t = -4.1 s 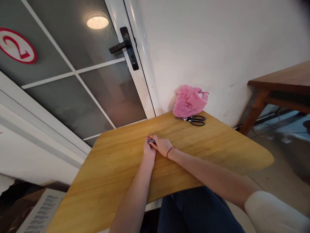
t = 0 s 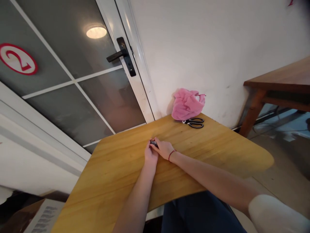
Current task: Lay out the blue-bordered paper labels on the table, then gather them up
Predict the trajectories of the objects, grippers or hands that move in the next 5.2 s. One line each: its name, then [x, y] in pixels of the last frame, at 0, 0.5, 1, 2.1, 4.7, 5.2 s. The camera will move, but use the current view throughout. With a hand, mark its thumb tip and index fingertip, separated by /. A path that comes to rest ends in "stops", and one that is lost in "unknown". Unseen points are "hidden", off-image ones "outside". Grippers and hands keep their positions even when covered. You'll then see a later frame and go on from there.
bunch of blue-bordered paper labels: [154, 143] [153, 144] [153, 145] [147, 147] [152, 146] [150, 147]
left hand: [151, 141]/[151, 140] [151, 141]/[150, 140] [151, 142]/[149, 142] [140, 138]/[143, 136] unknown
right hand: [151, 145]/[155, 140] [150, 146]/[154, 141] [151, 147]/[154, 140] [150, 151]/[151, 147] [149, 149]/[155, 146] [149, 151]/[151, 145]

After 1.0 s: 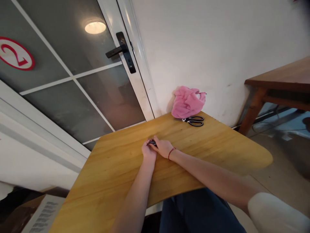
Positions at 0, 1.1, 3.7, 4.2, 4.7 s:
left hand: [150, 140]/[149, 140] [139, 135]/[142, 134] unknown
right hand: [151, 145]/[154, 138] [150, 148]/[150, 145] [148, 146]/[154, 143] [148, 148]/[151, 142] [148, 145]/[152, 141]

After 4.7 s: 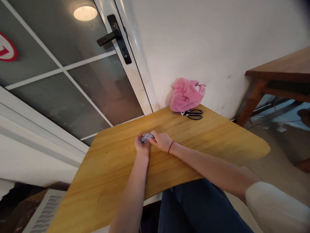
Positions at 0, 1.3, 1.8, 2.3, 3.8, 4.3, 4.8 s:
right hand: [147, 139]/[150, 135] [147, 138]/[152, 136] [146, 139]/[152, 136] [148, 137]/[153, 136] [148, 140]/[154, 136] [160, 151]/[159, 146] [157, 150]/[158, 146]

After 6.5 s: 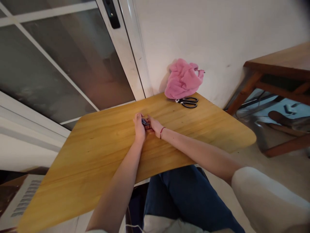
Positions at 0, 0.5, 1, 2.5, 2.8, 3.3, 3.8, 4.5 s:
bunch of blue-bordered paper labels: [145, 123] [148, 124] [150, 125] [151, 130] [151, 131] [151, 130] [151, 130] [148, 122]

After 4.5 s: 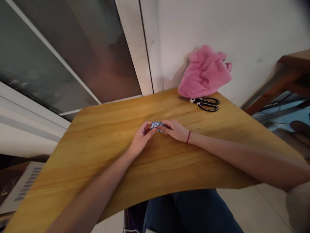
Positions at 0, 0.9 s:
bunch of blue-bordered paper labels: [157, 126] [147, 107]
left hand: [156, 129]/[156, 126] [149, 105]/[151, 105]
right hand: [158, 127]/[162, 131] [150, 105]/[147, 111]

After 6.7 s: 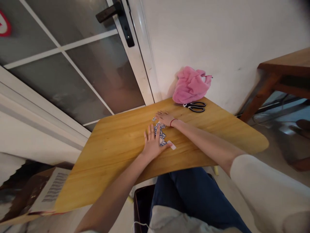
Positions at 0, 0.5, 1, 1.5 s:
bunch of blue-bordered paper labels: [160, 131] [162, 136] [161, 138] [161, 139]
left hand: [170, 143]/[158, 126] [156, 124]/[156, 121] [163, 147]/[156, 126] [164, 141]/[158, 129]
right hand: [156, 118]/[155, 115] [168, 119]/[163, 118] [159, 122]/[157, 119] [160, 121]/[158, 120]

